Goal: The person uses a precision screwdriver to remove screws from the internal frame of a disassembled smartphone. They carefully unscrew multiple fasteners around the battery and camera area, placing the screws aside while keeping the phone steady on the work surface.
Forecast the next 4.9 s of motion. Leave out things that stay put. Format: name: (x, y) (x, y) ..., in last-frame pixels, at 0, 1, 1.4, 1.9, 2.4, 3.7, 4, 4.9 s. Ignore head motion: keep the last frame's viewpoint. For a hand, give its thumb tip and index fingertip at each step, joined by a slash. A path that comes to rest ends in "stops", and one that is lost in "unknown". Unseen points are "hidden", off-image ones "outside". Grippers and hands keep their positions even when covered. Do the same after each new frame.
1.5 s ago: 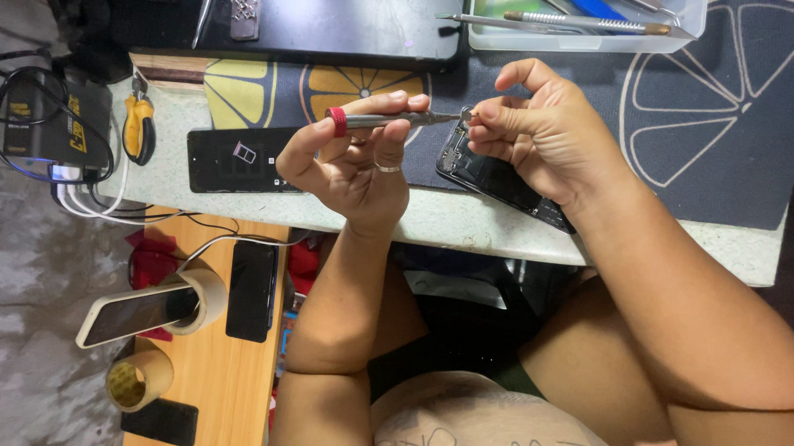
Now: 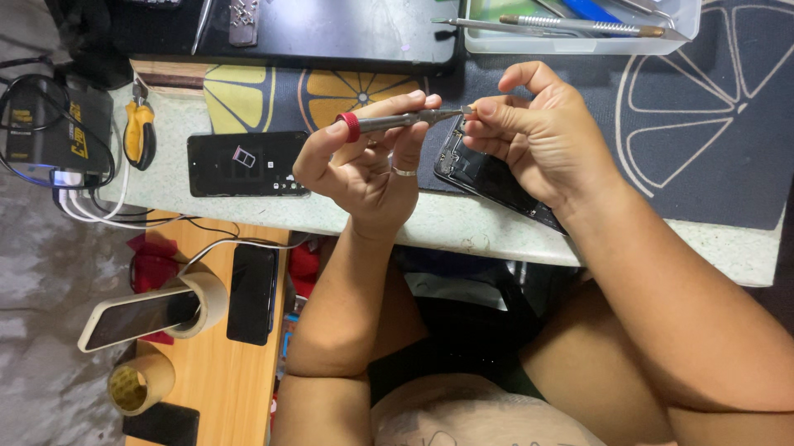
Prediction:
precision screwdriver with red cap: (397, 120) (389, 136) (406, 139) (407, 142) (395, 142) (395, 125) stops
opened smartphone with exposed internals: (504, 181) (519, 171) (515, 168) stops
left hand: (423, 127)/(349, 123) (410, 142)/(352, 126) (426, 149)/(389, 128) (421, 148)/(396, 121) (411, 147)/(371, 131) (416, 131)/(363, 122) (414, 130)/(364, 118) (410, 135)/(365, 117)
right hand: (487, 99)/(502, 82) (490, 226)/(464, 174) (484, 223)/(463, 174) (479, 226)/(465, 174) (454, 244)/(448, 174) (464, 252)/(457, 177) stops

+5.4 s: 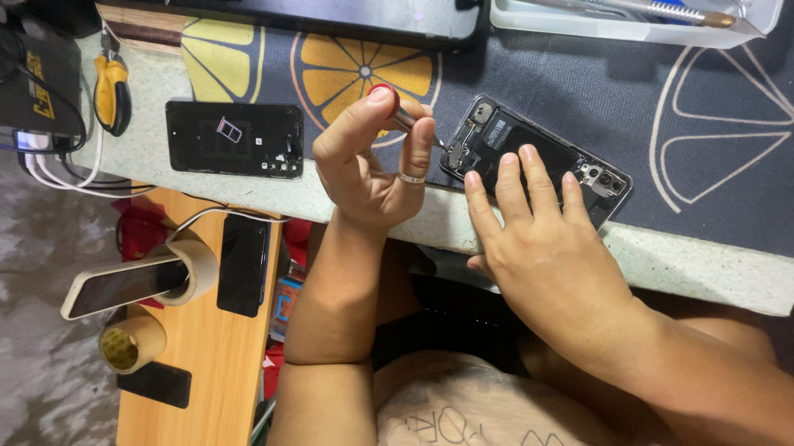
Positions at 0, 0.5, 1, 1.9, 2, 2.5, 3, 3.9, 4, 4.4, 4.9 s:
precision screwdriver with red cap: (404, 119) (412, 121) (419, 124) (438, 120) (441, 121) (439, 121) (439, 122) (438, 128) (445, 130) stops
left hand: (426, 119)/(374, 101) (433, 121)/(388, 97) (440, 126)/(401, 104) (455, 128)/(432, 100) (465, 139)/(433, 108) (460, 128)/(433, 95) (450, 138)/(426, 107) (444, 136)/(426, 115) (472, 148)/(436, 118) (467, 126)/(434, 108) (455, 137)/(439, 118)
right hand: (470, 261)/(469, 169) (471, 261)/(468, 169) (474, 262)/(468, 170) (471, 259)/(473, 172) (471, 257)/(473, 172) (473, 260)/(468, 169) (475, 235)/(464, 148) stops

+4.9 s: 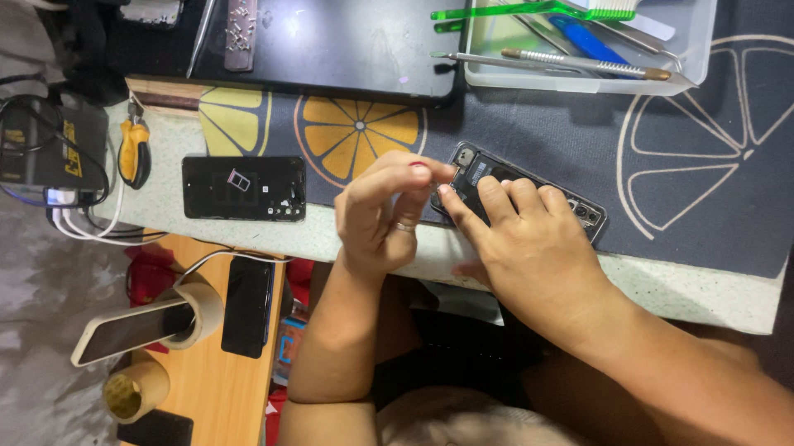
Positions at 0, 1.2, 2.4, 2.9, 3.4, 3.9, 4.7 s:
precision screwdriver with red cap: (426, 176) (434, 169) (412, 173) (374, 152) (406, 177) (405, 172) (375, 88)
left hand: (435, 183)/(419, 170) (446, 189)/(427, 167) (437, 178)/(399, 164) (397, 144)/(359, 134) (432, 160)/(403, 175) (427, 159)/(394, 173) (379, 79)/(304, 46)
right hand: (459, 271)/(448, 191) (458, 268)/(449, 185) (464, 270)/(452, 183) (496, 151)/(494, 136) (467, 147)/(461, 150) (468, 146)/(474, 141) (499, 115)/(512, 101)

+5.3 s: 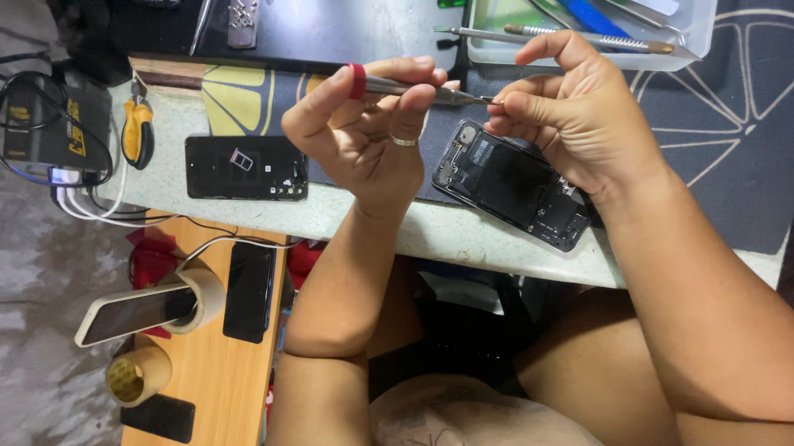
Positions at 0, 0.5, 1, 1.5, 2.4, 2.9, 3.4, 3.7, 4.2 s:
precision screwdriver with red cap: (412, 90) (416, 91) (426, 73) (420, 74) (393, 153) (396, 156) (404, 156) (407, 156) (413, 150)
opened smartphone with exposed internals: (512, 185) (512, 185) (512, 185) (512, 185) (494, 186) stops
left hand: (426, 92)/(346, 74) (427, 98)/(353, 75) (449, 96)/(370, 49) (445, 87)/(351, 48) (413, 155)/(371, 138) (419, 158)/(377, 147) (423, 155)/(388, 143) (425, 156)/(393, 143) (425, 154)/(401, 133)
right hand: (511, 91)/(522, 53) (507, 95)/(520, 57) (508, 92)/(532, 56) (518, 81)/(526, 55) (480, 208)/(458, 174) stops

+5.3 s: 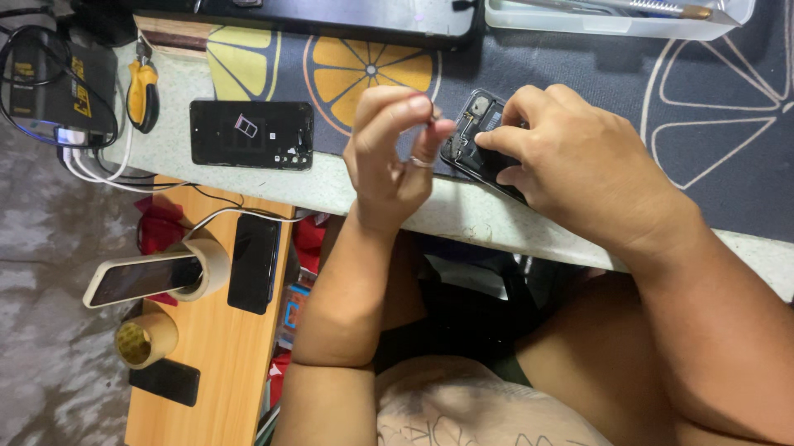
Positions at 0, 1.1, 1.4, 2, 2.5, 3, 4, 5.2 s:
precision screwdriver with red cap: (432, 116) (447, 121) (449, 119) (453, 116) (445, 120) (437, 113) (355, 109) (427, 116)
opened smartphone with exposed internals: (515, 155) (519, 153) (523, 154) (526, 154) (524, 155) (523, 155) (523, 166) (532, 165)
left hand: (448, 118)/(422, 94) (459, 136)/(429, 108) (465, 135)/(434, 108) (453, 122)/(439, 102) (459, 122)/(429, 100) (450, 114)/(426, 95) (392, 117)/(322, 93) (447, 127)/(396, 93)
right hand: (502, 184)/(482, 145) (505, 185)/(488, 147) (509, 183)/(494, 147) (511, 184)/(480, 131) (509, 183)/(481, 133) (509, 182)/(479, 135) (497, 127)/(483, 95) (498, 95)/(510, 90)

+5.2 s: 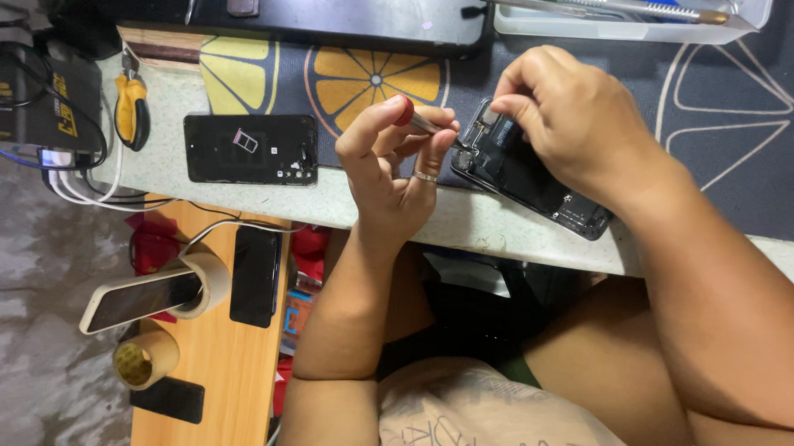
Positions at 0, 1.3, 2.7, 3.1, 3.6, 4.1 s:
left hand: (446, 134)/(393, 101) (440, 143)/(387, 117) (442, 127)/(386, 121) (451, 131)/(402, 132) (438, 134)/(387, 133) (447, 140)/(395, 137)
right hand: (497, 98)/(510, 92) (496, 142)/(511, 126) (533, 90)/(529, 97) (529, 89)/(527, 95) (528, 90)/(523, 99) (521, 98)/(516, 108)

